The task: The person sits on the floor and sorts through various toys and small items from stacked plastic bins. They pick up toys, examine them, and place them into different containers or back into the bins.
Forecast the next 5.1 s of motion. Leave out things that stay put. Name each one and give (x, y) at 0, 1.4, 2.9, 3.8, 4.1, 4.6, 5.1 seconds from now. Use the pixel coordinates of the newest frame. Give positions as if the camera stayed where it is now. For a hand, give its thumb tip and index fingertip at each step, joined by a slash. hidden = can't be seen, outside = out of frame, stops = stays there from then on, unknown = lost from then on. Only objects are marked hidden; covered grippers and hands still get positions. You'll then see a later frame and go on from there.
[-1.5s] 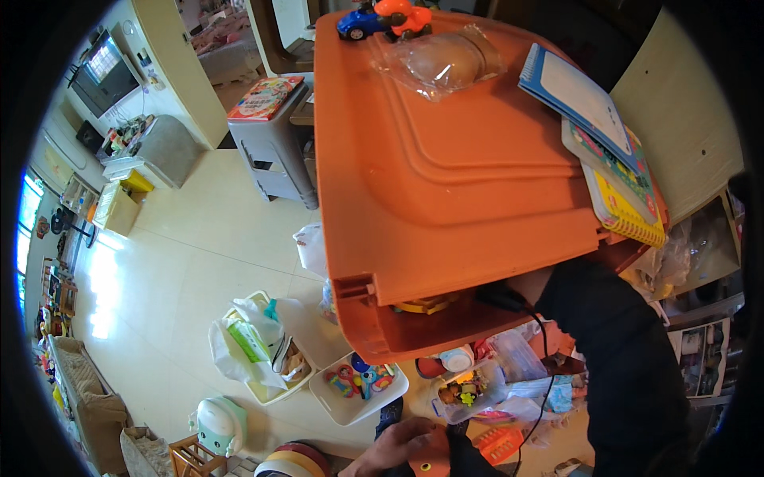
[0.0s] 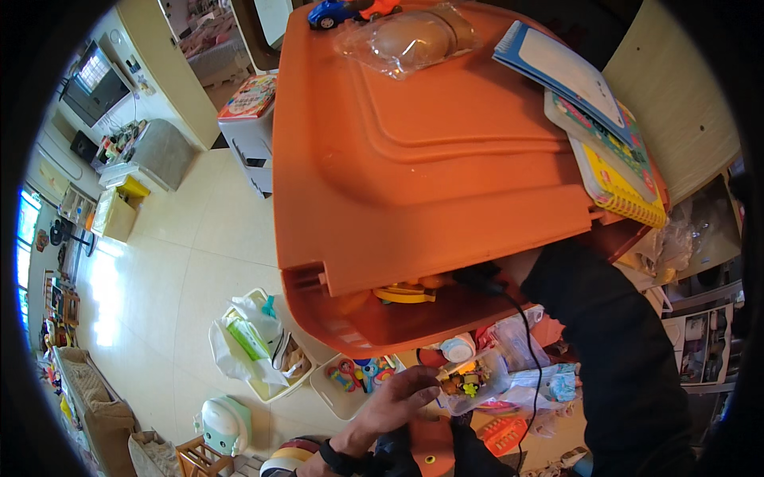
yellow toy clock: (406, 293) (502, 344) (398, 428) (491, 422) (496, 410) (524, 408) (459, 393)
orange flower rattle with green handle: hidden hidden (424, 465) (473, 449) (473, 432) (456, 421) (442, 411)
blue stick with white flag: hidden hidden hidden hidden hidden (467, 399) (450, 386)
left hand: (436, 391)/(440, 376) (459, 428)/(449, 365) (385, 443)/(406, 412) (485, 432)/(488, 423) (481, 409)/(484, 409) (460, 407)/(464, 406) (443, 395)/(448, 394)
right hand: (428, 288)/(428, 277) (524, 377)/(512, 348) (441, 288)/(446, 282) (508, 423)/(508, 411) (501, 409)/(500, 396) (525, 406)/(531, 394) (462, 393)/(464, 387)

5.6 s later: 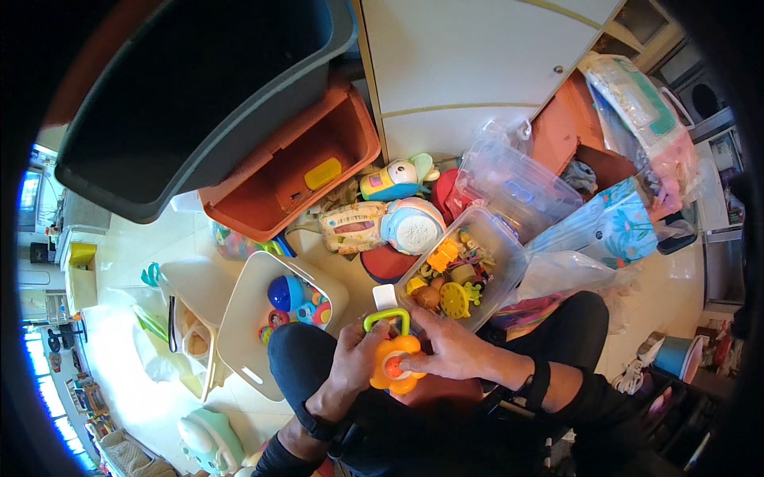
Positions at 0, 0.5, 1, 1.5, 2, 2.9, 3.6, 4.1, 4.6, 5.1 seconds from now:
orange flower rattle with green handle: (395, 361) (411, 375) (437, 400) (268, 373) (305, 343) stops
small red toy: hidden hidden hidden (452, 362) (458, 354) (440, 345) hidden hidden (427, 284) (358, 269)
blue stick with white flag: (384, 299) (401, 339) (430, 361) (455, 388) (471, 383) (329, 389) hidden hidden hidden hidden
clear plastic bag of colorful toy pieces: (234, 241) (234, 241) (234, 241) (234, 241) (234, 241) (234, 241) (237, 226) (235, 224) (227, 217) (234, 223)
left hand: (381, 322)/(394, 318) (396, 369)/(404, 365) (431, 418)/(442, 395) (261, 374)/(270, 362) (285, 344)/(280, 350) (329, 374)/(344, 357) (248, 189)/(238, 184) (249, 183)/(236, 179) (222, 231)/(225, 236) (235, 242)/(236, 248)
right hand: (410, 353)/(407, 312) (426, 362)/(419, 338) (445, 336)/(388, 350) (456, 348)/(442, 351) (463, 355)/(450, 342) (432, 354)/(428, 337) (478, 314)/(479, 322) (452, 304)/(451, 299) (419, 295)/(419, 289) (355, 282)/(350, 271)

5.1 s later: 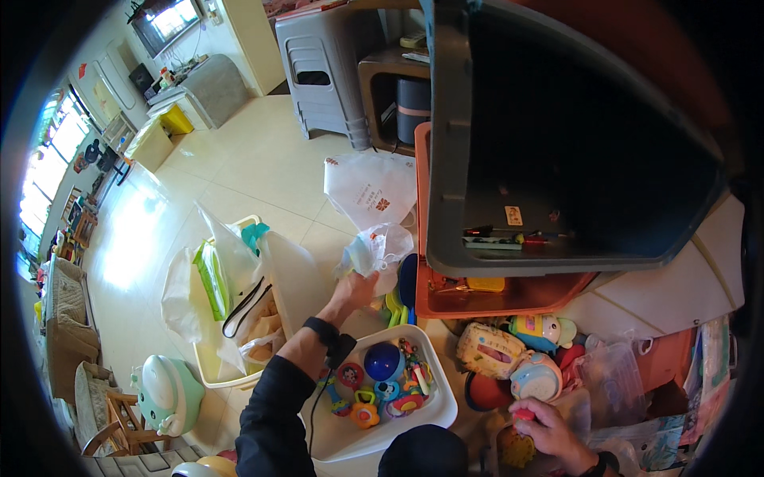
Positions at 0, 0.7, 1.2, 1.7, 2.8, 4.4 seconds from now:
small red toy: (523, 415) (390, 289) (355, 310) hidden hidden hidden
clear plastic bag of colorful toy pieces: (375, 256) (370, 266) (357, 280) (358, 281) (353, 286) (464, 389)
left hand: (376, 284)/(368, 287) (350, 293)/(346, 296) (339, 313)/(338, 322) (326, 309)/(330, 320) (325, 306)/(310, 316) outside
right hand: (515, 424)/(512, 411) (383, 296)/(390, 279) (350, 319)/(349, 307) (358, 320)/(362, 306) (391, 322)/(384, 310) (547, 452)/(545, 452)

